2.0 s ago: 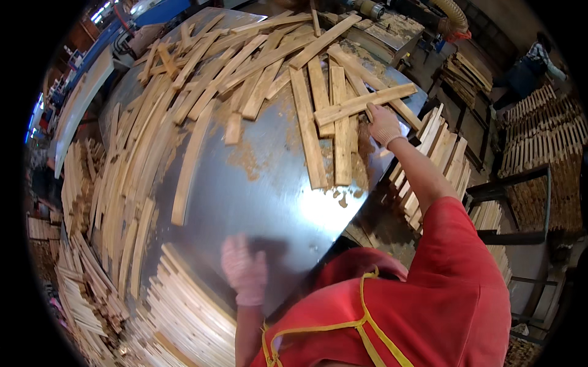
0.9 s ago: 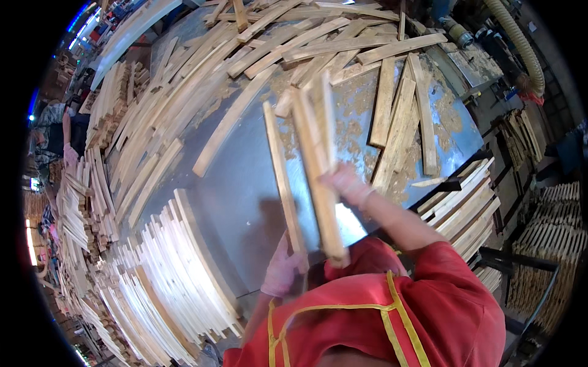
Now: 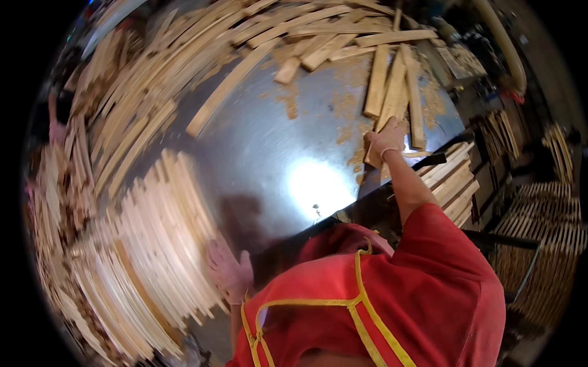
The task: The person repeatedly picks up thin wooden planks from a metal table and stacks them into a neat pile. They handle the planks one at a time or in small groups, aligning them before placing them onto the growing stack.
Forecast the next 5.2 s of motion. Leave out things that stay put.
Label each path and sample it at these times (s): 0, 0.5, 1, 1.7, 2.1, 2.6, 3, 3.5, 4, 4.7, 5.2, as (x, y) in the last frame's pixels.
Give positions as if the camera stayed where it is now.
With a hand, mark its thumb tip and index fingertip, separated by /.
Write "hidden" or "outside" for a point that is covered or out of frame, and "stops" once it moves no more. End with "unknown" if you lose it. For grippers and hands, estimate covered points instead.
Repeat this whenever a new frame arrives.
pale wooden plank: (389, 108) (307, 144) (285, 161) (210, 224) hidden hidden hidden hidden hidden hidden hidden
pair of wooden planks: (414, 96) (413, 83) (399, 116) (221, 221) (216, 204) hidden hidden hidden hidden hidden hidden
pale wooden plank: (377, 81) (377, 81) (377, 81) (377, 81) (372, 79) (360, 116) (288, 155) (226, 209) (214, 188) hidden hidden
pale wooden plank: hidden (388, 82) (388, 82) (388, 82) (392, 72) (366, 107) (354, 112) (347, 110) (296, 139) (226, 107) (223, 116)
slightly curved wooden plank: (397, 37) (397, 37) (397, 37) (397, 37) (397, 37) (397, 37) (397, 37) (397, 37) (392, 42) (339, 132) (339, 132)
slightly curved wooden plank: hidden hidden hidden hidden (399, 19) (399, 19) (399, 19) (399, 19) (399, 19) (397, 17) (390, 28)
left hand: (246, 252)/(221, 236) (323, 196)/(308, 166) (293, 199)/(280, 181) (256, 250)/(229, 237) (279, 223)/(259, 198) (331, 175)/(312, 155) (300, 208)/(284, 190) (262, 243)/(237, 227) (276, 174)/(261, 151) (247, 155)/(219, 144) (245, 164)/(219, 148)
right hand: (375, 134)/(392, 119) (392, 110)/(413, 101) (394, 116)/(403, 105) (255, 209)/(252, 193) (363, 89)/(386, 79) (347, 138)/(366, 118) (307, 174)/(305, 147) (342, 119)/(333, 110) (379, 57)/(375, 43) (392, 29)/(400, 33) (397, 38)/(394, 41)

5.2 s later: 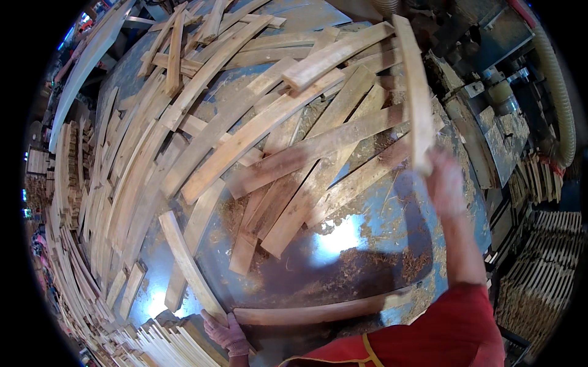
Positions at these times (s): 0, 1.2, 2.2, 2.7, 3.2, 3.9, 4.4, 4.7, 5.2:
pale wooden plank: (193, 271) (200, 265) (229, 352) (220, 359) hidden hidden hidden hidden hidden
slightly curved wooden plank: (323, 312) (323, 312) (323, 312) (323, 312) (323, 312) (323, 312) (323, 312) (325, 306) (327, 229)
slightly curved wooden plank: (416, 92) (376, 165) (376, 165) (380, 157) (366, 137) (269, 327) (238, 362) (233, 361) hidden
pale wooden plank: (221, 124) (207, 144) (252, 344) (227, 360) (226, 363) hidden hidden hidden hidden
pale wooden plank: (257, 130) (257, 130) (257, 130) (257, 130) (257, 130) (257, 130) (257, 130) (257, 130) (261, 212)
left hand: (229, 317)/(199, 311) (238, 310)/(206, 306) outside/(240, 361) outside/(240, 365) (290, 359)/(273, 345) outside/(281, 366) outside (292, 361)/(269, 351) (249, 264)/(222, 241)
right hand: (430, 142)/(424, 136) (256, 115)/(242, 96) (247, 353)/(256, 338) (333, 291)/(350, 277) (339, 222)/(373, 191) outside/(283, 351) (272, 364)/(266, 347) (339, 315)/(335, 296) (375, 265)/(377, 231)

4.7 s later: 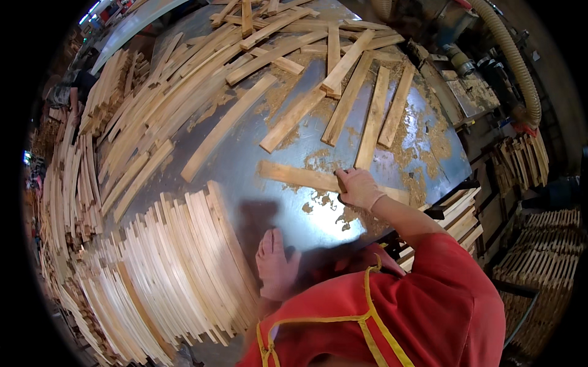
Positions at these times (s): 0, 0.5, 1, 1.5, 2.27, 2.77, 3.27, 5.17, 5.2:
slightly curved wooden plank: (333, 183) (338, 102) (381, 112) (269, 224) (238, 232) hidden hidden hidden hidden
pale wooden plank: (293, 118) (294, 108) (293, 152) (255, 240) (221, 239) hidden hidden hidden hidden
pale wooden plank: (373, 117) (373, 117) (393, 140) (262, 228) (230, 236) hidden hidden hidden hidden
pale wooden plank: (347, 98) (347, 98) (347, 98) (347, 98) (351, 109) (239, 229) (241, 237) hidden hidden
pale wooden plank: (347, 61) (347, 61) (347, 61) (347, 61) (347, 61) (353, 63) (339, 76) stops
slightly curved wooden plank: (397, 105) (397, 105) (397, 105) (397, 105) (397, 105) (397, 105) (365, 139) (250, 276) (250, 276)
left hand: (295, 253)/(274, 230) (276, 139)/(261, 116) (283, 211)/(271, 192) (288, 287)/(266, 275) (266, 276)/(249, 262) (257, 273)/(251, 267) (274, 272)/(255, 257) (223, 308)/(223, 300) (220, 310)/(221, 302)
right hand: (345, 191)/(341, 172) (371, 130)/(371, 114) (387, 148)/(400, 127) (273, 260)/(276, 241) (346, 132)/(349, 126) (352, 59)/(356, 51) (368, 167)/(366, 156) (248, 271)/(248, 254) (249, 273)/(249, 255)

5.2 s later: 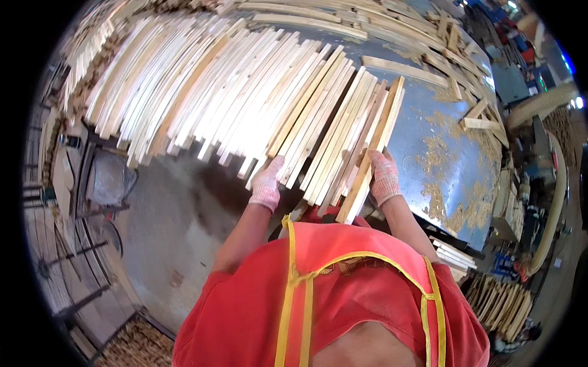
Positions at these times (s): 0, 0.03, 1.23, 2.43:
bunch of yellowish wooden planks: (306, 106) (307, 104) (280, 104) (136, 78)
left hand: (280, 157)/(280, 154) (279, 155)/(279, 153) (279, 133)/(259, 112) (135, 101)/(131, 94)
right hand: (370, 147)/(372, 140) (370, 149)/(371, 142) (306, 141)/(306, 133) (353, 175)/(365, 161)

